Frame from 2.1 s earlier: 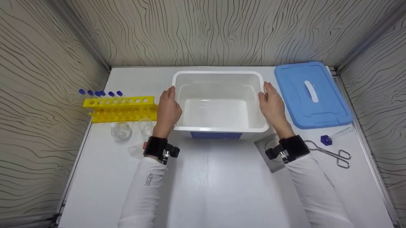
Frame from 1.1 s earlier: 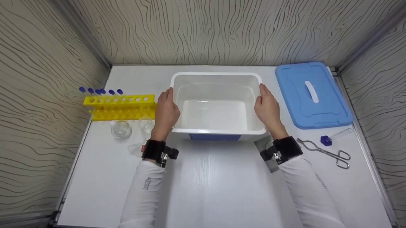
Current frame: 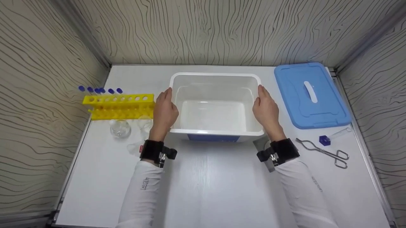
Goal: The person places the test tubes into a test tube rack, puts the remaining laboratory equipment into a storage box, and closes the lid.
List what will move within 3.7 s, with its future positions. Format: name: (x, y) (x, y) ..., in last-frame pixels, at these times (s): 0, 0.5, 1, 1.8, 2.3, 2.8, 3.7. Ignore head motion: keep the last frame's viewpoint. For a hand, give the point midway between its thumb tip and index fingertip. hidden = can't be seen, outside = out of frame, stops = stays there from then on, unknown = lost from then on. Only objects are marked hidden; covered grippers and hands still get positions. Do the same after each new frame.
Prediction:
small clear glass beaker: (145, 125) (145, 125) (145, 125) (145, 125) (145, 125) (148, 124) (145, 108)
left hand: (176, 100) (175, 98) (155, 108) (154, 120) (154, 124) (156, 126) (149, 106)

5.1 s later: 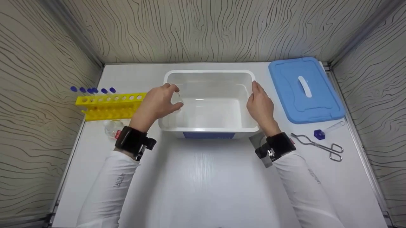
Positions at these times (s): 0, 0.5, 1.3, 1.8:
small clear glass beaker: (174, 100) (179, 111) (181, 118) hidden
left hand: (185, 104) (189, 117) (187, 127) (185, 129)

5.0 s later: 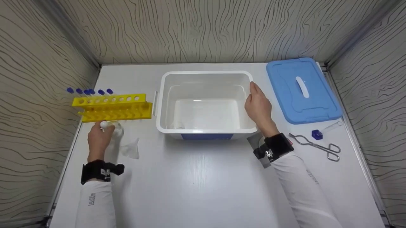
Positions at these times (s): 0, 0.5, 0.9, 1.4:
glass alcohol lamp with white cap: (112, 129) (112, 129) (112, 129) (105, 122)

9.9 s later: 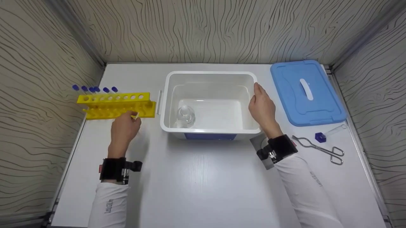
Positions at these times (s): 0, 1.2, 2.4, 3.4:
clear glass funnel: (136, 124) (184, 100) (206, 124) (211, 125)
left hand: (143, 121) (197, 97) (221, 121) (222, 119)

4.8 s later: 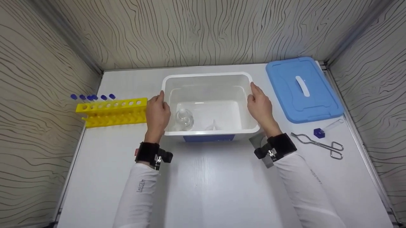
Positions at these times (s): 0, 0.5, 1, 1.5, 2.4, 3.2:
graduated cylinder with blue hexagonal base: (329, 127) (329, 127) (329, 127) (329, 127) (329, 124) (288, 84)
right hand: (255, 94) (292, 95) (346, 106) (346, 118) (344, 119) (310, 83)

